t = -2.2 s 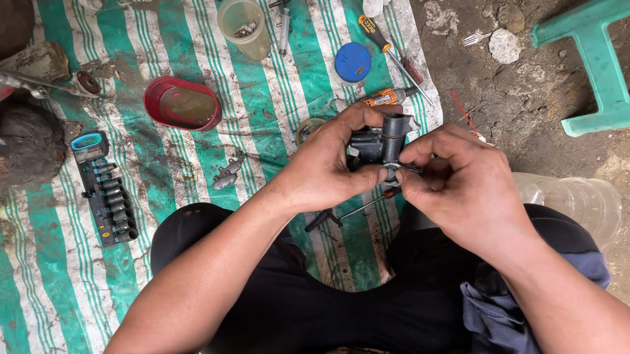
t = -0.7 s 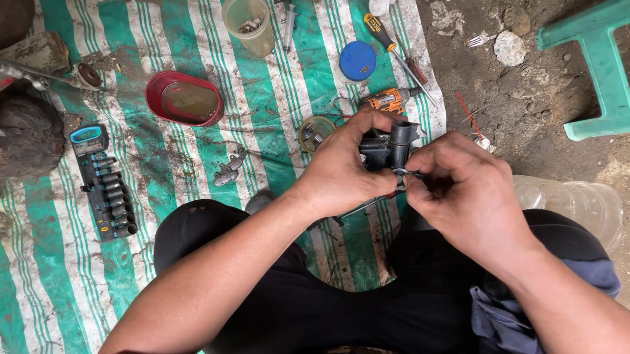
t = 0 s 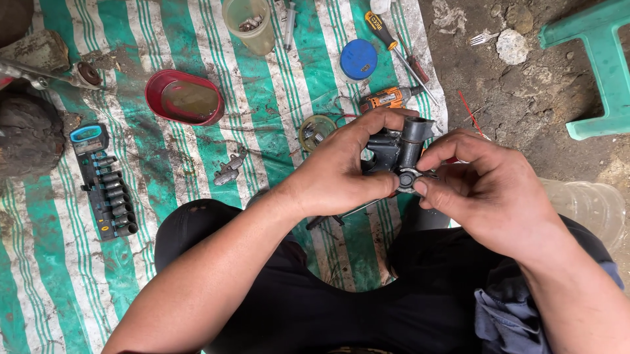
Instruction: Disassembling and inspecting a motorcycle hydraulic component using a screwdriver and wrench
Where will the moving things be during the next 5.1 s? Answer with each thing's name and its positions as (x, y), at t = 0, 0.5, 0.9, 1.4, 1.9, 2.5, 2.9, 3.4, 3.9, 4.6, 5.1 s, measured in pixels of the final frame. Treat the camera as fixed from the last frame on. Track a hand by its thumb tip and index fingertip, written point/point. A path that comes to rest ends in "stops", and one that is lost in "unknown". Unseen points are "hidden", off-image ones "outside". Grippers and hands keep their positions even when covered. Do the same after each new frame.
black brake master cylinder: (404, 153) (405, 154) (405, 149) (406, 146) (413, 140) (346, 79) (299, 73) (312, 89) (311, 109) (341, 123) (345, 123)
yellow-handled flathead screwdriver: hidden hidden hidden hidden hidden hidden hidden hidden (406, 77) (421, 143) (418, 151)
left hand: (389, 183)/(407, 134) (393, 184)/(405, 139) (391, 178)/(404, 134) (391, 170)/(402, 124) (408, 168)/(409, 117) (328, 97)/(333, 92) (286, 100)/(303, 49) (299, 123)/(304, 52) (297, 142)/(306, 71) (319, 102)/(341, 94) (327, 98)/(343, 91)
right hand: (422, 195)/(421, 176) (426, 191)/(425, 175) (429, 196)/(428, 172) (426, 186)/(430, 147) (435, 171)/(421, 135) (407, 148)/(397, 141) (339, 178)/(344, 172) (338, 163)/(350, 149) (414, 91)/(411, 81) (464, 160)/(434, 136) (464, 176)/(431, 148)

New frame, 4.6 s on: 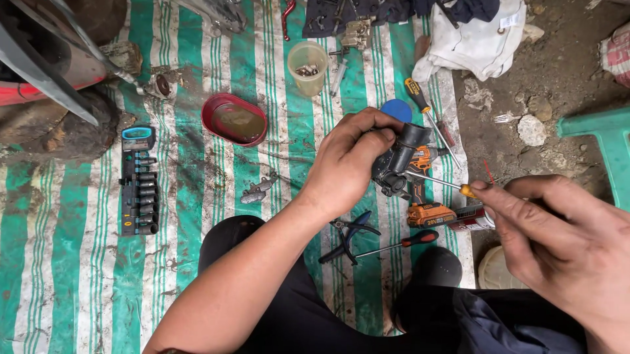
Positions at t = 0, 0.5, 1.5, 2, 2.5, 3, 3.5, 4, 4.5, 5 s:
black brake master cylinder: (398, 159) (402, 159) (407, 164) (389, 134) (390, 118) (394, 137) (398, 142) (400, 146) (396, 144) (400, 150)
yellow-handled flathead screwdriver: (466, 190) (461, 197) (451, 198) (536, 172) (492, 194) (450, 197) (453, 196) (454, 201) (456, 200) (457, 206)
left hand: (383, 138)/(400, 134) (393, 136)/(403, 132) (393, 140)/(402, 142) (377, 120)/(378, 94) (391, 124)/(376, 107) (371, 108)/(379, 114) (379, 113)/(385, 117) (378, 112)/(386, 119) (370, 108)/(385, 117) (380, 116)/(389, 118)
right hand: (504, 212)/(481, 185) (501, 227)/(476, 196) (494, 227)/(462, 195) (554, 206)/(557, 162) (494, 215)/(486, 176) (457, 215)/(453, 182) (462, 214)/(450, 182) (463, 219)/(453, 193) (463, 215)/(456, 185) (467, 222)/(453, 194)

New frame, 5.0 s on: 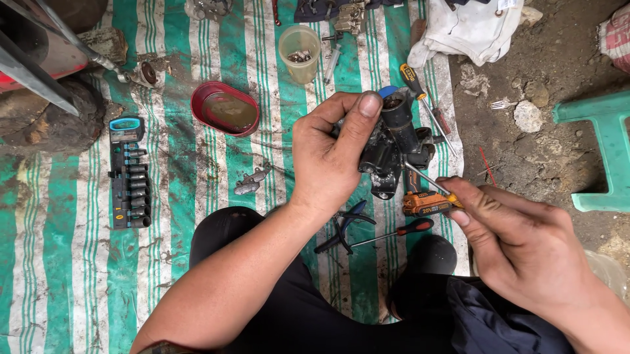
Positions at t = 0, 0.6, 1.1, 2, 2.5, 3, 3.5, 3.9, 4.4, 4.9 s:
black brake master cylinder: (393, 142) (386, 141) (346, 146) (354, 168) (357, 167) (365, 163) (354, 152) (351, 157) (361, 163) (362, 164)
yellow-handled flathead screwdriver: (453, 199) (481, 205) (474, 217) (423, 233) (426, 230) (433, 225) (447, 228) (428, 223) (423, 220) (420, 217)
left hand: (371, 106)/(381, 108) (359, 91)/(378, 114) (328, 76)/(370, 122) (346, 89)/(386, 140) (346, 94)/(359, 124) (352, 95)/(376, 120) (341, 86)/(364, 116) (345, 85)/(376, 137) (358, 96)/(388, 149) (351, 97)/(384, 137)
right hand: (463, 215)/(448, 186) (488, 228)/(473, 197) (490, 238)/(465, 207) (432, 253)/(418, 218) (436, 247)/(425, 219) (446, 246)/(439, 208) (460, 252)/(448, 209) (437, 237)/(427, 206) (430, 229)/(420, 200) (430, 228)/(421, 200)

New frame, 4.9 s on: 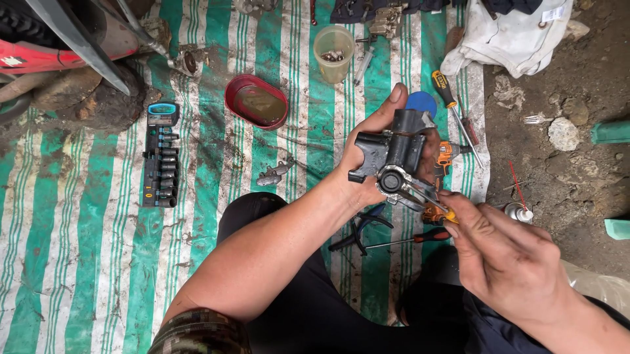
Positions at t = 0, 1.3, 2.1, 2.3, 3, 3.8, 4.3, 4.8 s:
black brake master cylinder: (398, 155) (390, 147) (394, 156) (395, 157) (391, 159) (382, 162) (384, 155) (393, 172)
yellow-handled flathead screwdriver: (451, 214) (469, 222) (461, 227) (457, 221) (451, 214) (463, 232) (469, 219) (461, 235)
left hand: (393, 88)/(424, 130) (385, 75)/(407, 116) (384, 102)/(402, 119) (390, 102)/(403, 120) (386, 117)/(406, 127) (390, 121)/(408, 136) (389, 119)/(416, 139) (400, 136)/(417, 142)
right hand: (460, 227)/(454, 197) (478, 238)/(476, 209) (491, 255)/(481, 212) (490, 254)/(475, 204) (477, 253)/(469, 209) (486, 260)/(476, 215) (496, 237)/(478, 201) (479, 255)/(475, 225)

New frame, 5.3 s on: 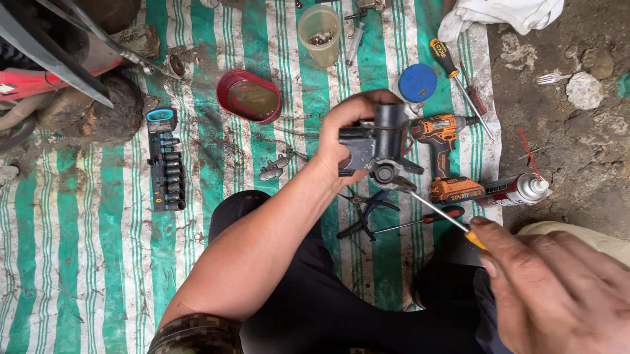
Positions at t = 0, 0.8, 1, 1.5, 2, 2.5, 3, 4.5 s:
black brake master cylinder: (380, 148) (372, 148) (372, 148) (378, 150) (377, 148) (378, 150) (377, 145) (397, 147)
yellow-handled flathead screwdriver: (471, 236) (455, 211) (453, 213) (440, 204) (438, 202) (468, 224) (443, 203) (437, 194)
left hand: (373, 112)/(397, 105) (368, 115)/(399, 105) (368, 113)/(399, 103) (374, 115)/(396, 112) (373, 111)/(396, 102) (376, 116)/(396, 101) (377, 110)/(410, 128) (389, 114)/(425, 116)
right hand: (489, 259)/(482, 220) (473, 229)/(454, 198) (475, 233)/(455, 201) (477, 231)/(455, 200) (475, 233)/(448, 197) (483, 246)/(468, 210) (461, 216)/(446, 196) (454, 203)/(442, 189)

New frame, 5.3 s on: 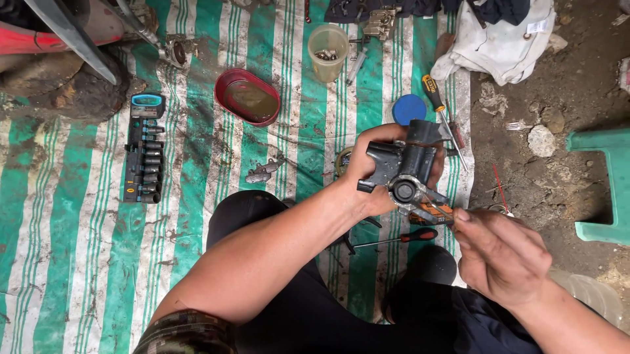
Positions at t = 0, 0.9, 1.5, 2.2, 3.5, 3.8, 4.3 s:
black brake master cylinder: (408, 164) (408, 173) (398, 177) (405, 181) (391, 163) (385, 163) (390, 166)
yellow-handled flathead screwdriver: (452, 217) (441, 221) (438, 239) (439, 231) (445, 220) (440, 224) (435, 218)
left hand: (405, 133)/(438, 143) (406, 140)/(433, 148) (408, 142)/(436, 140) (400, 143)/(429, 151) (385, 135)/(408, 126) (388, 131)/(413, 135) (389, 135)/(414, 139)
right hand: (457, 223)/(460, 217) (456, 233)/(444, 218) (444, 249)/(424, 254) (440, 243)/(431, 237) (455, 231)/(465, 225) (444, 240)/(452, 228) (438, 228)/(444, 215)

